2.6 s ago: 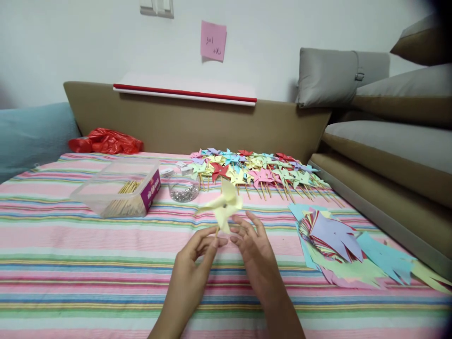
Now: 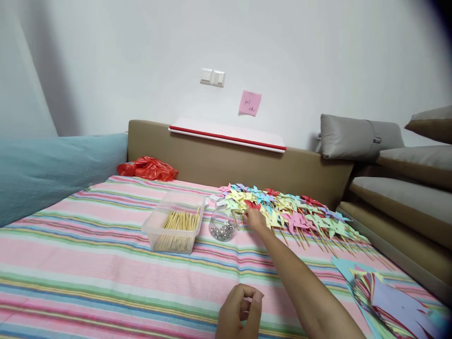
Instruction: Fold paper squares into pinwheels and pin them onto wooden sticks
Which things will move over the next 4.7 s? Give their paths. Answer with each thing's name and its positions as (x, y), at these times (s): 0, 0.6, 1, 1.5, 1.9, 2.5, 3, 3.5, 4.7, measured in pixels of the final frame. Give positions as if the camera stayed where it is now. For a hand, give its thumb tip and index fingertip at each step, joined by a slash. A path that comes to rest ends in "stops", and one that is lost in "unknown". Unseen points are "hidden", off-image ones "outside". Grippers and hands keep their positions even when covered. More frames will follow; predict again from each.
lavender paper square: (398, 305) (398, 305) (385, 287) (393, 287) (403, 292) (430, 258) (272, 258) (263, 263) (268, 259)
left hand: (259, 291)/(261, 303) (266, 288)/(268, 312) outside/(302, 329) outside/(301, 329) outside/(295, 321) outside/(300, 323) (269, 258)/(270, 255) (276, 266)/(256, 254) (288, 273)/(271, 259)

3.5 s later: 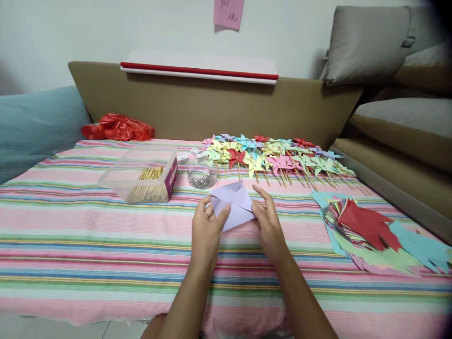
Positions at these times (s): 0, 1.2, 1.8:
lavender paper square: (232, 204) (243, 204) (243, 205)
left hand: (234, 204)/(219, 197) (245, 209)/(234, 199) (246, 210)/(234, 199)
right hand: (253, 205)/(252, 189) (248, 210)/(251, 214) (247, 211)/(250, 216)

